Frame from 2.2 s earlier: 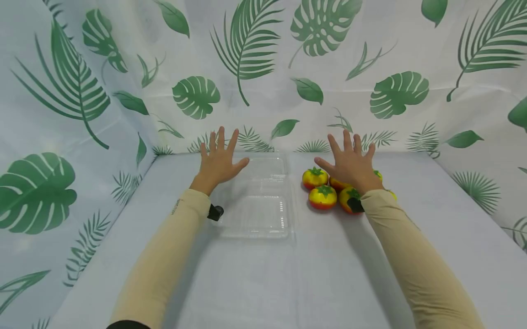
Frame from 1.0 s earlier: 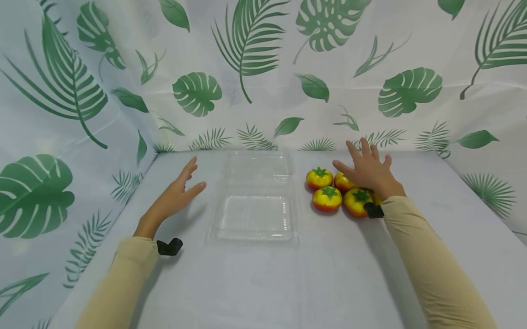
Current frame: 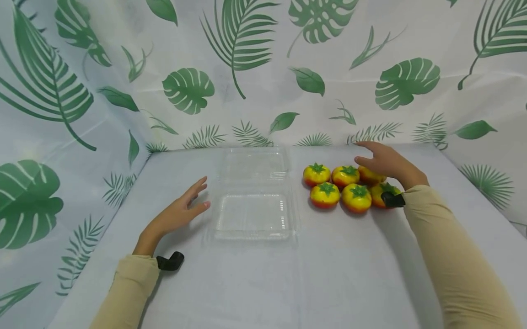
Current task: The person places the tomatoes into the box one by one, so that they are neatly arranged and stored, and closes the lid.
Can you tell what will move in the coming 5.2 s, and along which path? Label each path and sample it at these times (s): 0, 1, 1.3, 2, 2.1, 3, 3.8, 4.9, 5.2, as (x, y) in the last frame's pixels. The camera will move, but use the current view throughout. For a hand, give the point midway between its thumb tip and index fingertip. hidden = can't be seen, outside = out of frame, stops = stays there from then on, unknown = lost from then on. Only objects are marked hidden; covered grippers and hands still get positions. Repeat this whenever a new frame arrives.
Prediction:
red and yellow tomato: (372, 174) (372, 174) (372, 173) (375, 169) (376, 167) (364, 157) (337, 158) (307, 167) (298, 169)
right hand: (363, 153) (373, 170) (374, 170) (382, 165) (383, 164) (370, 153) (343, 155) (316, 163) (307, 164)

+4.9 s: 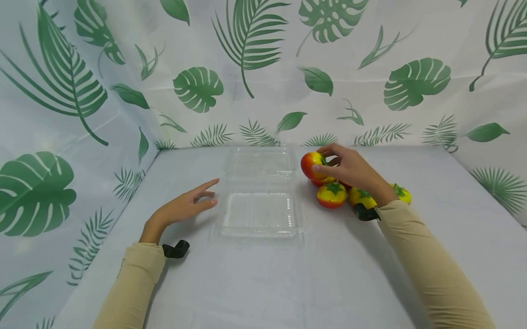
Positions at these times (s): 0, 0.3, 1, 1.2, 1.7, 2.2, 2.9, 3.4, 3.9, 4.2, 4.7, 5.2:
red and yellow tomato: (315, 165) (306, 167) (281, 163) (273, 163) (255, 169) (244, 178) (236, 191) stops
right hand: (323, 162) (314, 163) (288, 158) (281, 158) (263, 164) (250, 174) (241, 188) (242, 188) (241, 188) (242, 186) (244, 182) (254, 175)

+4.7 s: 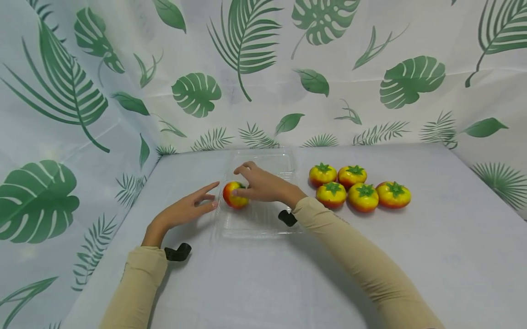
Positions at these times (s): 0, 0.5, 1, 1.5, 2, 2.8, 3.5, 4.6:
right hand: (243, 184) (253, 177) (270, 168) (290, 160) (314, 156) (363, 150) (390, 169) (395, 193)

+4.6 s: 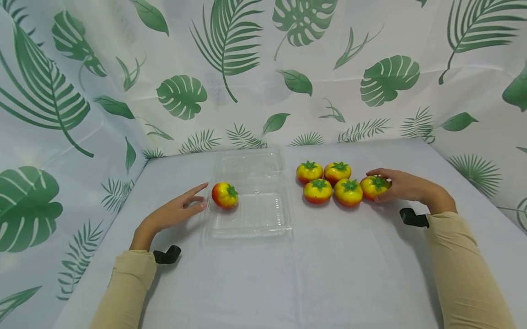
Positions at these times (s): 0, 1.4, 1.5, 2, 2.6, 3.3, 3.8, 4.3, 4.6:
red and yellow tomato: (375, 188) (381, 176) (380, 175) (376, 169) (367, 161) (340, 159) (321, 163) (304, 166) (293, 166)
right hand: (378, 188) (386, 174) (385, 173) (379, 166) (371, 159) (345, 158) (326, 161) (309, 165) (299, 166)

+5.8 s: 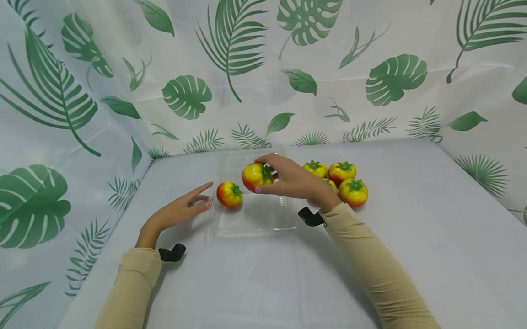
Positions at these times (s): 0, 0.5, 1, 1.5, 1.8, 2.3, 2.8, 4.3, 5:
red and yellow tomato: (257, 177) (244, 185) (232, 193) (229, 203) (227, 210) (226, 213) stops
right hand: (263, 177) (251, 184) (240, 192) (234, 203) (233, 210) (232, 211) (231, 214) (235, 209) (239, 202)

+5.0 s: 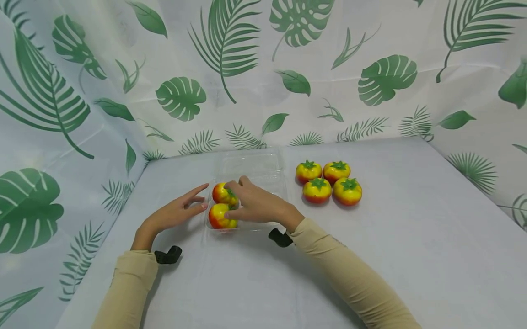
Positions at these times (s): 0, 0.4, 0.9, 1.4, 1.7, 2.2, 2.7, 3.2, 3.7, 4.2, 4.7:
right hand: (234, 202) (243, 195) (255, 183) (272, 169) (284, 162) (307, 153) (325, 152) (327, 158) (329, 166) (332, 173) (333, 174)

